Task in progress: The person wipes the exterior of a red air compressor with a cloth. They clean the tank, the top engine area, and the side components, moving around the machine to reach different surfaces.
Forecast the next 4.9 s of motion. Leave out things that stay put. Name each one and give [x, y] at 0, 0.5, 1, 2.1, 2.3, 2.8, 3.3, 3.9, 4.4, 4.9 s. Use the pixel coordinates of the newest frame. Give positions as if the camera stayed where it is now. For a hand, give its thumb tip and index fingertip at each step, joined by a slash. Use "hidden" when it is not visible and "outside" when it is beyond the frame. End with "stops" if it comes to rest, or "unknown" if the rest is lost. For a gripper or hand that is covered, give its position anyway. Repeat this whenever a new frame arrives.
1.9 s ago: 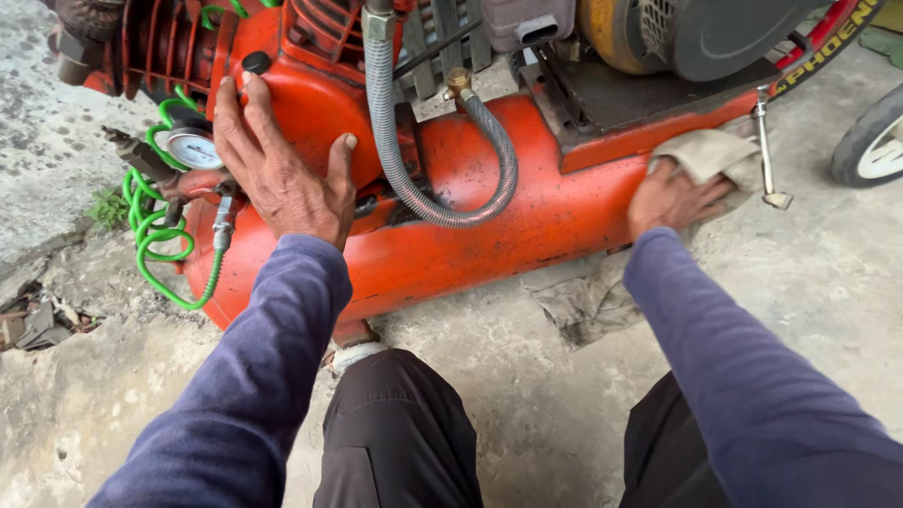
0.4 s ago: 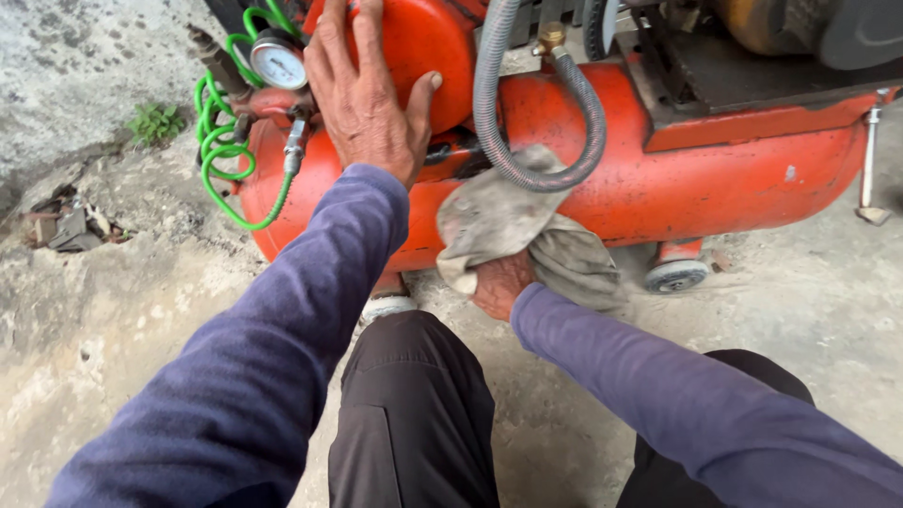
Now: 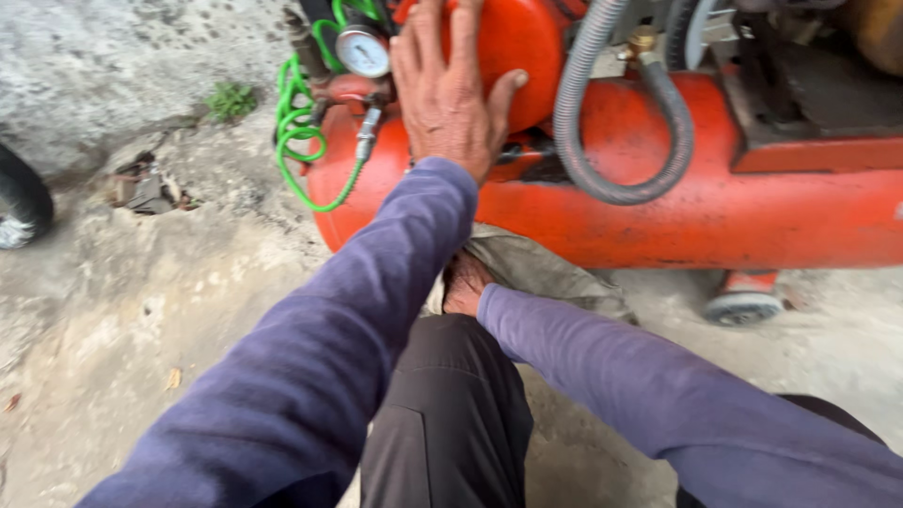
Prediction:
dirty beige cloth: [528, 270] [521, 276] [595, 257] [523, 232] [582, 237] [573, 213] [574, 220] [636, 202] [699, 201] [696, 212]
right hand: [430, 284]/[419, 258] [542, 293]/[531, 280] [607, 279]/[578, 251] [548, 245]/[550, 239] [610, 246]/[617, 217] [557, 216]/[580, 189] [585, 177]/[598, 162] [657, 155]/[674, 170] [752, 95]/[778, 67] outside/[659, 36]

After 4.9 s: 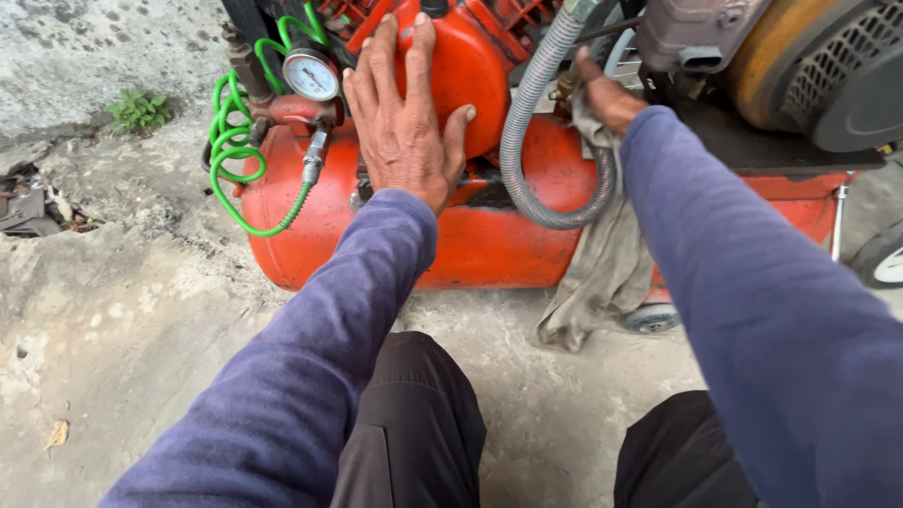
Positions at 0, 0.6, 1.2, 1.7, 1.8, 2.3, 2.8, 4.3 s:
dirty beige cloth: [604, 247] [604, 241] [591, 247] [589, 256] [592, 256] [597, 252] [639, 255] [658, 249]
right hand: [584, 52]/[569, 100] [614, 64]/[610, 100] [635, 83]/[624, 109] [532, 161]/[535, 148] [538, 165]/[536, 143] [634, 218]/[671, 199] [672, 212]/[728, 217] [684, 214]/[720, 223]

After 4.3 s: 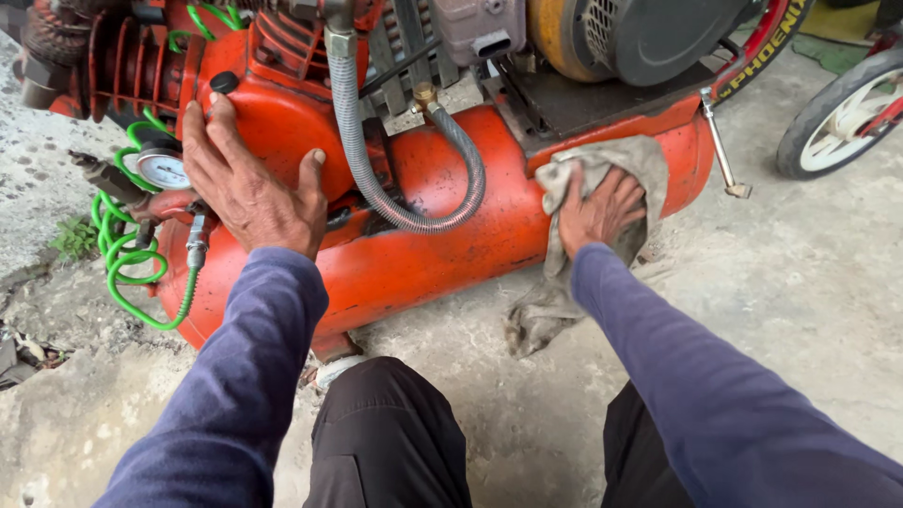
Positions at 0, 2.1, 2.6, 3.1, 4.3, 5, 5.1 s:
dirty beige cloth: [571, 212] [591, 139] [609, 109] [629, 76] [631, 36] [624, 47] [629, 39]
right hand: [579, 172]/[619, 168] outside unknown

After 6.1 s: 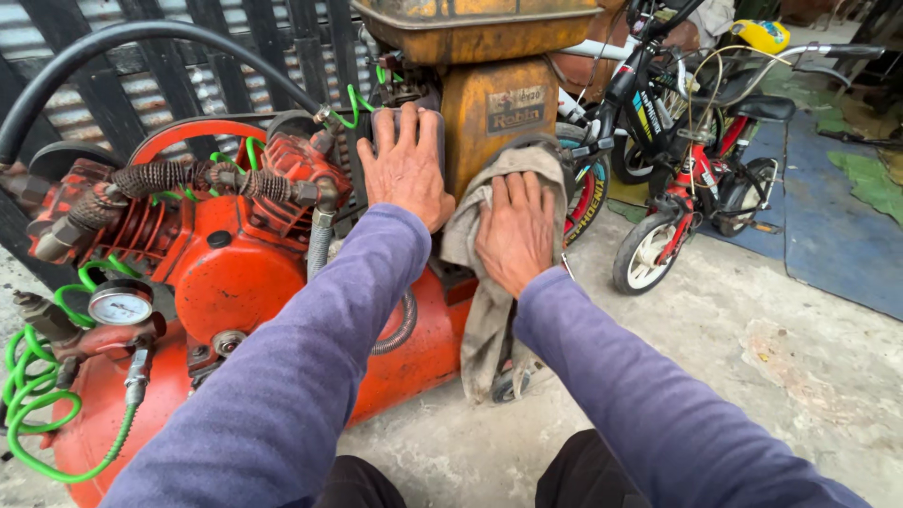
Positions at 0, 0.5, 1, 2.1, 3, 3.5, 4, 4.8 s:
dirty beige cloth: [487, 261] [486, 253] [501, 242] [496, 245] [540, 219] [532, 227] [510, 275] [462, 282]
right hand: [484, 216]/[496, 185] [494, 174]/[520, 152] [506, 158]/[523, 138] [507, 185]/[525, 153] [556, 194]/[569, 175] [516, 215]/[532, 210] [547, 227]/[536, 225] [513, 228]/[494, 211]

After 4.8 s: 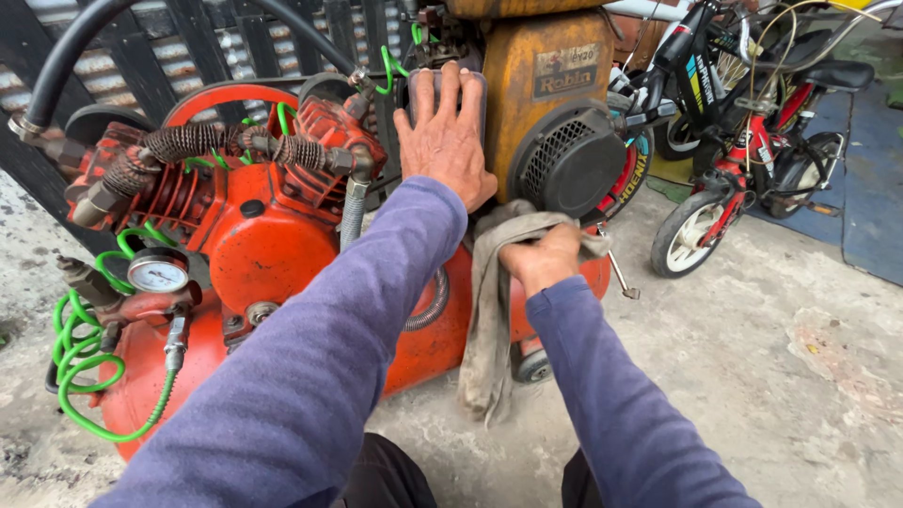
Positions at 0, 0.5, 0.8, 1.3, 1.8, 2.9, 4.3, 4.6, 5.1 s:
dirty beige cloth: [494, 261] [484, 259] [480, 234] [486, 214] [528, 160] [520, 154] [508, 154] [503, 176] [508, 180]
left hand: [477, 178]/[469, 76] [474, 175]/[470, 74] [463, 156]/[470, 75] [462, 148]/[468, 70] [462, 141]/[466, 74] [476, 175]/[468, 77] [470, 165]/[468, 73] [460, 152]/[464, 74] [461, 151]/[469, 73]
right hand: [553, 206]/[534, 186] [543, 197]/[516, 170] [543, 154]/[522, 141] [535, 155]/[507, 162] [490, 153]/[498, 121] [522, 80]/[530, 52] [484, 125]/[476, 63] [480, 153]/[477, 94] [483, 152]/[486, 90]

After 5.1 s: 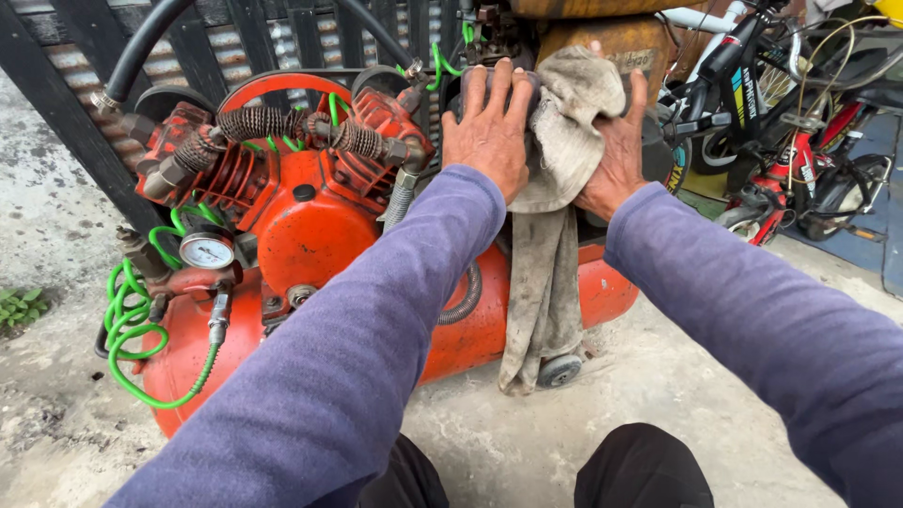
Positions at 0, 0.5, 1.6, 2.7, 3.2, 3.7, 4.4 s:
dirty beige cloth: [550, 183] [597, 170] [570, 183] [592, 169] [572, 158] [571, 156] [575, 150]
left hand: [505, 151]/[520, 75] [506, 156]/[516, 76] [515, 169]/[522, 81] [519, 158]/[531, 83] [522, 171]/[531, 78] [523, 170]/[535, 74] [514, 180]/[524, 80]
right hand: [528, 153]/[537, 93] [639, 64]/[671, 44] [536, 71]/[552, 46] [646, 33]/[666, 15] [531, 130]/[548, 89] [546, 131]/[559, 99] [568, 110]/[583, 80]

